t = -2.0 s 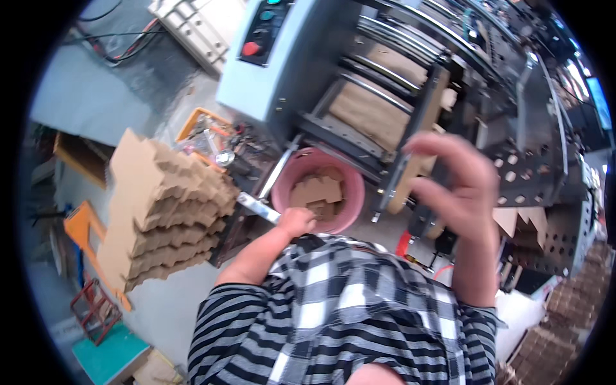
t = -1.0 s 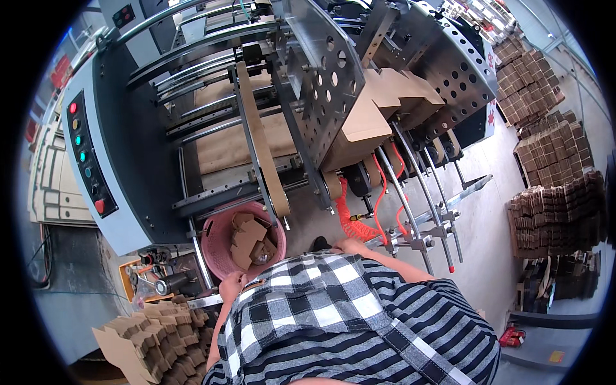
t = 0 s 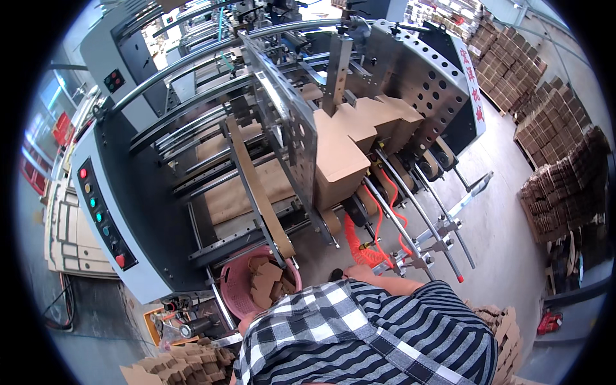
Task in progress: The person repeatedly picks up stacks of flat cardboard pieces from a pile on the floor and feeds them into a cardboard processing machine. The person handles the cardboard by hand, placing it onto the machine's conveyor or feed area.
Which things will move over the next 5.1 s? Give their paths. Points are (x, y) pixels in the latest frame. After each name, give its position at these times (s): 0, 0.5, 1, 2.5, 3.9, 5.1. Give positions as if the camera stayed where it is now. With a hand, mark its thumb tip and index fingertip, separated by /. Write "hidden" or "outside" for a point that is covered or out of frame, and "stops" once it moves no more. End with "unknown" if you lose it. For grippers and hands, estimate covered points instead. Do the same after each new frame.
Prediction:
left hand: (264, 316)/(262, 314) (264, 314)/(260, 313) (266, 312)/(264, 312) (272, 308)/(269, 309) (264, 314)/(263, 315) (249, 312)/(247, 313)
right hand: (343, 278)/(347, 277) (333, 271)/(333, 267) (306, 131)/(307, 102) (318, 88)/(310, 68) (304, 109)/(297, 93) (284, 112)/(280, 94)

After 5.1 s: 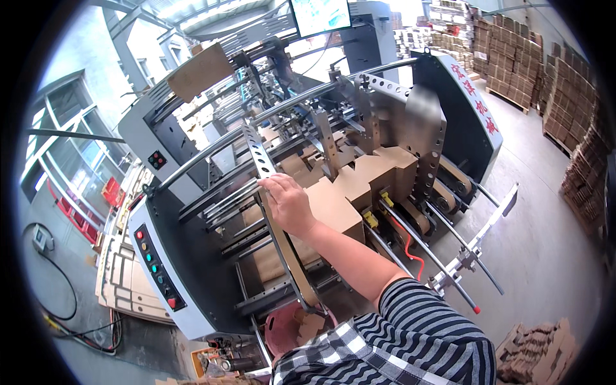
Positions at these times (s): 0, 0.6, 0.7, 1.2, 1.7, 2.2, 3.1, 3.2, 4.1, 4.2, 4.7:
left hand: (284, 353)/(283, 355) (314, 354)/(312, 355) (316, 354)/(315, 356) (318, 350)/(317, 354) (321, 354)/(318, 358) (317, 354)/(310, 349) (314, 360)/(305, 352) stops

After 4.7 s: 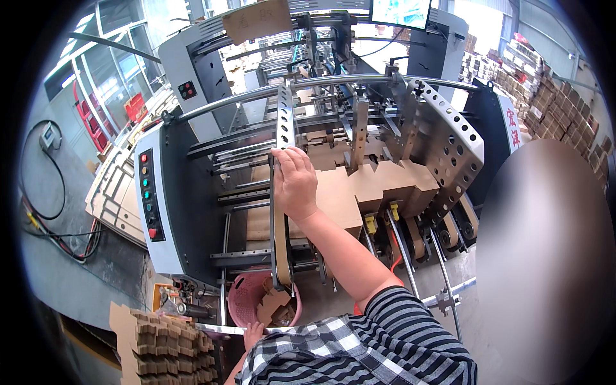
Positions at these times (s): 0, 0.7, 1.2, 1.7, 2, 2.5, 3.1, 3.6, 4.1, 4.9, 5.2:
left hand: (268, 335)/(263, 324) (273, 333)/(263, 323) (280, 350)/(267, 342) (276, 384)/(266, 379) outside outside outside unknown
right hand: (280, 167)/(276, 150) (283, 167)/(279, 149) (300, 151)/(296, 138) (242, 278)/(228, 270) outside outside outside unknown

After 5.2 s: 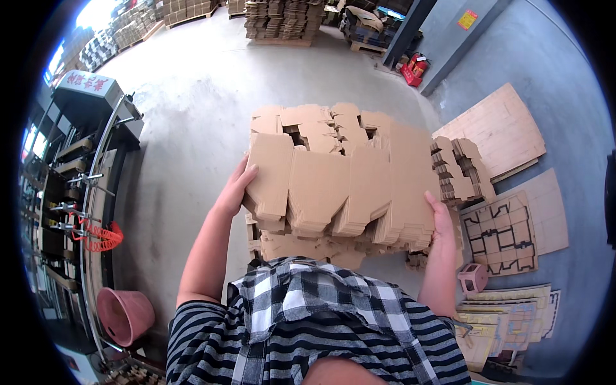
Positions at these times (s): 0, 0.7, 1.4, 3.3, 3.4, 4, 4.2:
stack of flat die-cut cardboard blanks: (342, 188) (343, 190) (345, 185) (352, 181) (353, 183) (353, 189) (352, 189)
left hand: (255, 167)/(254, 156) (259, 164)/(254, 147) (272, 146)/(263, 125) (259, 202)/(232, 136) (260, 203)/(232, 136) (263, 210)/(238, 138) (264, 208)/(239, 145)
right hand: (427, 195)/(417, 195) (436, 199)/(427, 190) (430, 199)/(424, 192) (423, 225)/(432, 199) (423, 226)/(431, 201) (420, 232)/(425, 211) (419, 229)/(424, 211)

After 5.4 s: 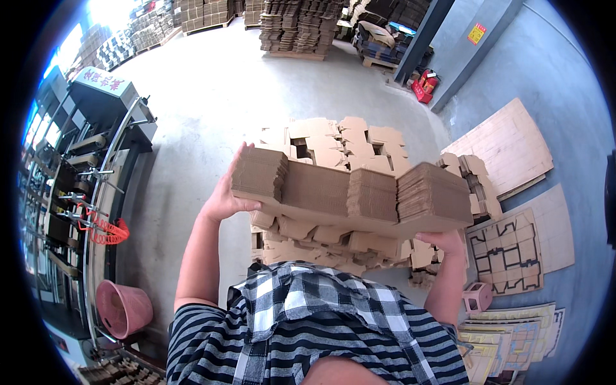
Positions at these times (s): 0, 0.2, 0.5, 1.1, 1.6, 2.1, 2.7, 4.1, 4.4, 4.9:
left hand: (263, 211)/(245, 143) (262, 210)/(247, 145) (261, 209)/(249, 151) (308, 231)/(305, 145) (350, 227)/(342, 164) (361, 225)/(377, 172) (364, 226)/(380, 185) (352, 217)/(344, 156) (350, 219)/(343, 158) (345, 218)/(347, 161)
right hand: (418, 237)/(423, 216) (417, 236)/(421, 218) (418, 238)/(423, 219) (418, 237)/(423, 220) (415, 240)/(422, 219) (413, 238)/(418, 218) (412, 237)/(418, 215) (413, 241)/(424, 208) (414, 235)/(423, 213) (422, 234)/(437, 203)

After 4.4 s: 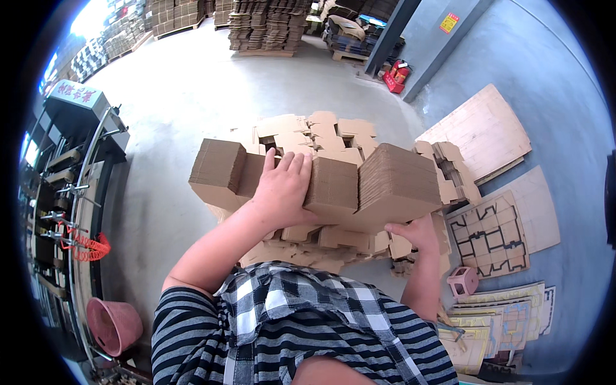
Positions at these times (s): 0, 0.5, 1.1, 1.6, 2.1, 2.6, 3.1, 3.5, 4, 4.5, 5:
left hand: (316, 216)/(305, 154) (312, 215)/(309, 157) (313, 215)/(310, 155) (315, 215)/(311, 156) (326, 214)/(338, 157) (324, 212)/(335, 153) (320, 207)/(319, 144) (321, 215)/(309, 152) (318, 214)/(309, 153) (317, 214)/(308, 154) (312, 214)/(305, 156)
right hand: (386, 227)/(394, 203) (394, 226)/(407, 193) (388, 210)/(413, 165) (390, 209)/(416, 145) (389, 211)/(409, 152) (415, 218)/(450, 157) (382, 222)/(390, 200) (381, 225)/(389, 206) (379, 223)/(387, 206) (378, 225)/(384, 209) (378, 227)/(385, 211)

